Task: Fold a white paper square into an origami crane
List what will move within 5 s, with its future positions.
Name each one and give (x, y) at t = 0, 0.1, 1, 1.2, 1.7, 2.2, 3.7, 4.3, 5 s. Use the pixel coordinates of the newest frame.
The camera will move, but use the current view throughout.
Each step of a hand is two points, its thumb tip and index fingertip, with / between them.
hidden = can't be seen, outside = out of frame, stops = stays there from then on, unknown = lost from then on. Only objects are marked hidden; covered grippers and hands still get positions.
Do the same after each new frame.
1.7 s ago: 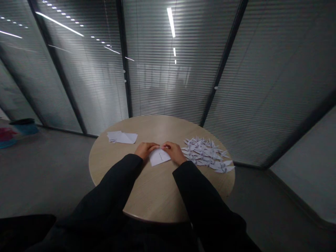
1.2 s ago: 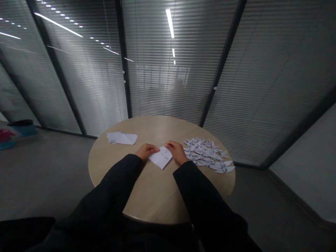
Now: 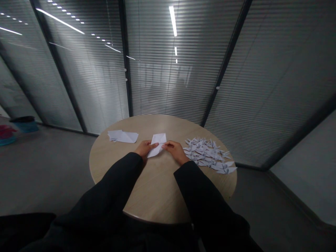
left hand: (159, 144)/(159, 146) (161, 145)/(160, 146) (164, 148)/(165, 149) (164, 148)/(164, 149) (161, 144)/(162, 146) (161, 144)/(163, 146) (163, 145)/(164, 148) (164, 149)/(165, 151) (166, 152)/(165, 153)
right hand: (162, 147)/(163, 147) (163, 146)/(164, 146) (164, 145)/(169, 143) (164, 145)/(170, 140) (164, 144)/(167, 140) (165, 144)/(165, 141) (165, 143)/(165, 143) stops

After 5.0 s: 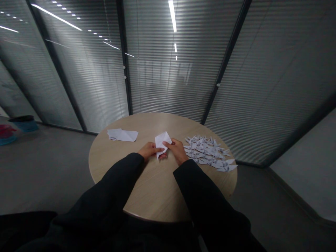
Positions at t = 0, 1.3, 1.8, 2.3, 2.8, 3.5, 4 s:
partly folded white origami paper: (163, 142) (167, 139) (169, 138) (169, 138) (167, 138) (166, 138) (162, 143)
left hand: (166, 150)/(165, 151) (167, 152)/(167, 150) (166, 146)/(168, 151) (165, 152)/(168, 151) (167, 154)/(168, 148) (160, 141)/(159, 139) (158, 137)/(153, 139)
right hand: (164, 142)/(165, 143) (168, 138)/(169, 140) (169, 137)/(170, 139) (170, 137)/(170, 138) (169, 138)/(169, 139) (167, 138)/(168, 136) (162, 146)/(161, 143)

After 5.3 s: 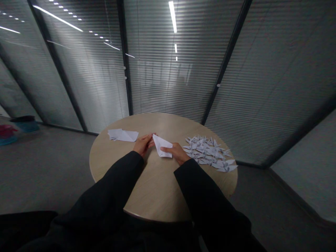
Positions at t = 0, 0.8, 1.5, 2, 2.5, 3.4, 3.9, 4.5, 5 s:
partly folded white origami paper: (162, 146) (162, 146) (160, 147) (162, 146) (161, 146) (161, 146) (162, 146) (162, 146) (164, 159)
left hand: (154, 134)/(156, 135) (153, 134)/(154, 135) (148, 132)/(150, 136) (155, 133)/(157, 137) (153, 134)/(151, 143) (157, 136)/(156, 143) unknown

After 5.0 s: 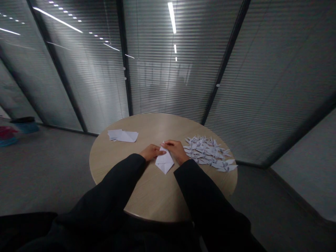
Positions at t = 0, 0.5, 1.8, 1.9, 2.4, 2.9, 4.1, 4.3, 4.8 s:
partly folded white origami paper: (164, 160) (167, 157) (162, 146) (162, 146) (162, 145) (165, 153) (164, 156) (164, 156) (163, 158)
left hand: (167, 154)/(165, 156) (168, 155)/(164, 160) (162, 144)/(158, 148) (162, 144)/(158, 148) (164, 149)/(161, 148) (167, 157)/(166, 153) (168, 150)/(165, 153) (168, 151)/(165, 153) (167, 147)/(164, 153)
right hand: (162, 144)/(162, 145) (167, 140)/(167, 142) (163, 144)/(166, 148) (163, 145)/(166, 148) (163, 145)/(165, 147) (162, 145)/(164, 145) (167, 139)/(165, 142) stops

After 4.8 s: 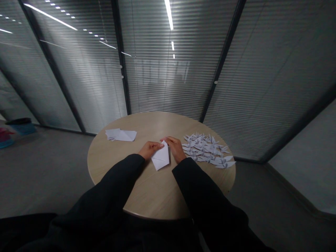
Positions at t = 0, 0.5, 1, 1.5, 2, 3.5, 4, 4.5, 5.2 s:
partly folded white origami paper: (161, 157) (161, 157) (162, 153) (163, 152) (165, 148) (159, 145) (161, 146) (159, 144) (158, 146)
left hand: (165, 145)/(162, 152) (164, 145)/(162, 150) (163, 145)/(161, 150) (163, 145)/(160, 150) (163, 145)/(160, 150) (156, 138)/(155, 143) (159, 142)/(156, 147) (155, 137)/(155, 138) (150, 132)/(154, 135)
right hand: (164, 138)/(161, 141) (161, 141)/(161, 144) (162, 139)/(163, 143) (164, 139)/(165, 143) (166, 137)/(167, 140) (163, 139)/(165, 136) (165, 144)/(168, 136) (165, 138)/(164, 132) (165, 142)/(158, 138)

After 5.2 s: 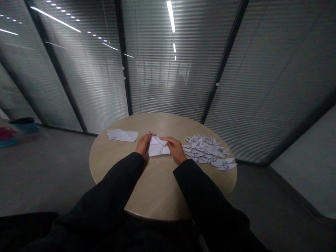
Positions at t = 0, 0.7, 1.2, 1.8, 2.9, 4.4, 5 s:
partly folded white origami paper: (159, 146) (158, 148) (156, 148) (153, 144) (162, 146) (164, 149) (163, 153)
left hand: (151, 132)/(155, 136) (160, 140)/(156, 138) (152, 135)/(149, 134) (145, 132)/(143, 131) (157, 146)/(160, 136) (160, 142)/(158, 141) (162, 145)/(160, 147)
right hand: (166, 142)/(160, 139) (161, 143)/(162, 145) (161, 144)/(162, 145) (165, 141)/(165, 143) (166, 141)/(166, 142) (168, 139)/(167, 138) (163, 141)/(163, 144)

